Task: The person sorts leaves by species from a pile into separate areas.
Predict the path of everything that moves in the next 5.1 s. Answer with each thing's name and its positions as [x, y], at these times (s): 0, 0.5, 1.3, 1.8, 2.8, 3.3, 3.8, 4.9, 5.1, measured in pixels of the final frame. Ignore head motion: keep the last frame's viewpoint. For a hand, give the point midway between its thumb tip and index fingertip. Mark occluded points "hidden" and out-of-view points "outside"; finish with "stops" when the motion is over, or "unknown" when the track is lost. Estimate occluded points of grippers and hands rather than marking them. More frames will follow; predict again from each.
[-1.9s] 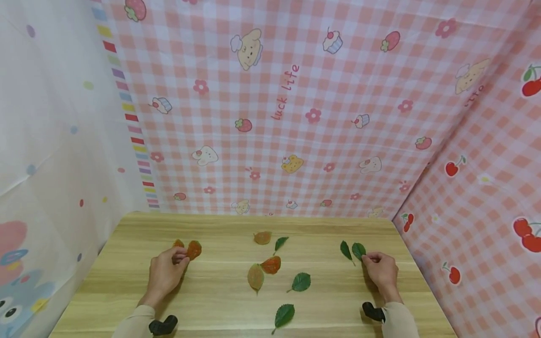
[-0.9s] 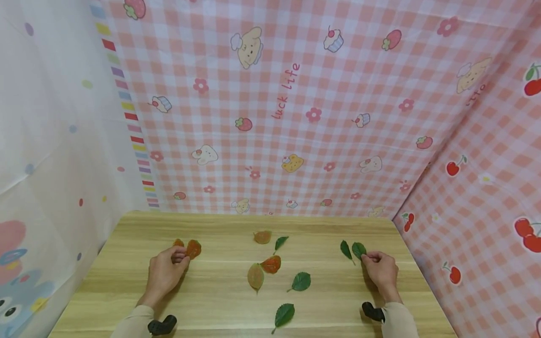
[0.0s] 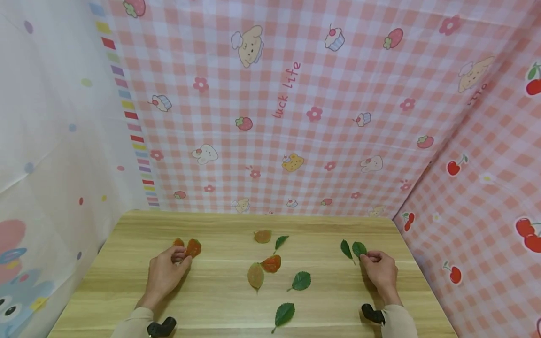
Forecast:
left hand: [191, 249] [191, 252] [191, 252] [207, 259] [242, 277] [252, 280] [256, 278] stops
right hand: [359, 251] [360, 250] [362, 252] [351, 252] [312, 280] [288, 303] [279, 314] stops

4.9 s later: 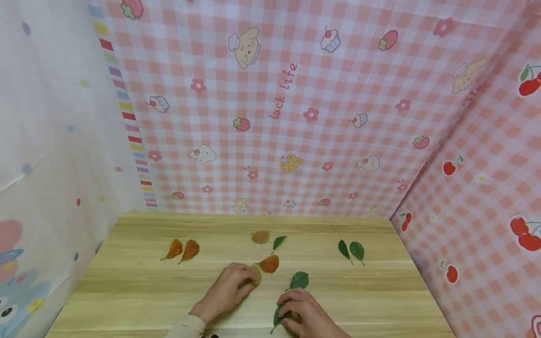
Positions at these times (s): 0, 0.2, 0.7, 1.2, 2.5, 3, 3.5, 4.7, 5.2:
orange leaf with tan underside: [256, 274] [255, 275] [249, 275] [240, 271] [212, 274] [208, 274] [206, 265] [212, 253] [212, 251]
left hand: [256, 279] [255, 279] [249, 276] [239, 271] [212, 271] [207, 268] [205, 261] [210, 255] [210, 252]

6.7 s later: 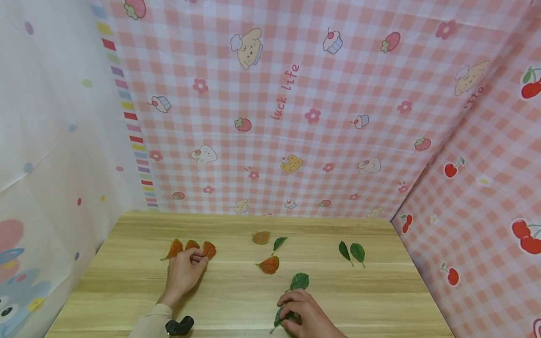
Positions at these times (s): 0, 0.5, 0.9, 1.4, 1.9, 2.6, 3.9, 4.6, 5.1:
oval green leaf: [279, 316] [282, 320] [288, 316] [295, 302] [303, 300] [316, 291] [328, 277] [338, 271] [337, 262]
right hand: [278, 314] [278, 316] [280, 310] [288, 296] [296, 285] [313, 284] [331, 272] [340, 269] [339, 261]

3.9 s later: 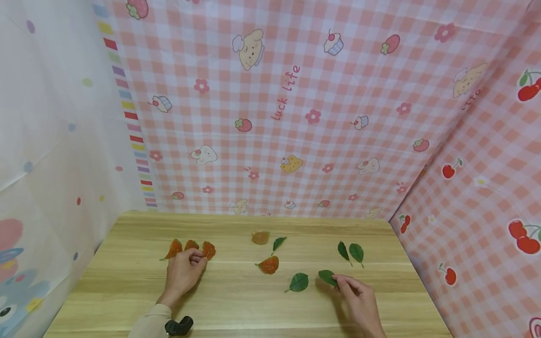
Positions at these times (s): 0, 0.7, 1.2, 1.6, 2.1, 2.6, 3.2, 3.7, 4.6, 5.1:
oval green leaf: [327, 277] [337, 271] [336, 262] [330, 257] [329, 253] stops
right hand: [331, 272] [339, 268] [338, 261] [334, 257] [332, 254] [331, 251] [331, 252] [331, 252] [334, 254] [323, 256]

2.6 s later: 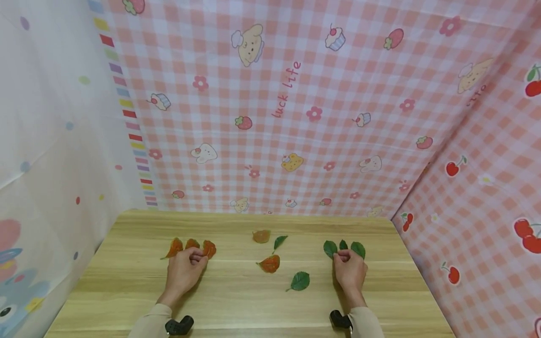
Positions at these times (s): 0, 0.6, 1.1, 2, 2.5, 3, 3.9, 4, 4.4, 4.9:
left hand: [208, 253] [208, 253] [208, 253] [203, 253] [208, 249] [235, 256] [260, 258] [261, 258] [266, 259] [267, 262]
right hand: [333, 250] [333, 250] [333, 250] [335, 253] [324, 255] [309, 264] [295, 272] stops

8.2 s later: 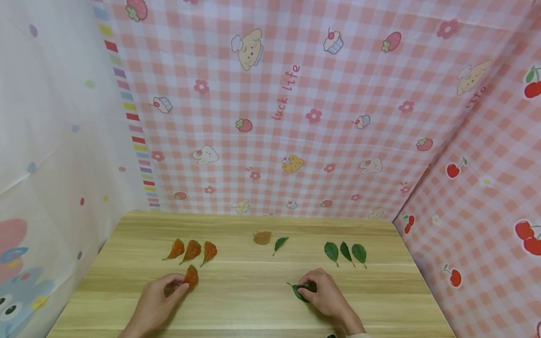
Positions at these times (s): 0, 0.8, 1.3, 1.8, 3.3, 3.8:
red-orange leaf: [191, 277] [170, 274] stops
left hand: [192, 278] [171, 275] stops

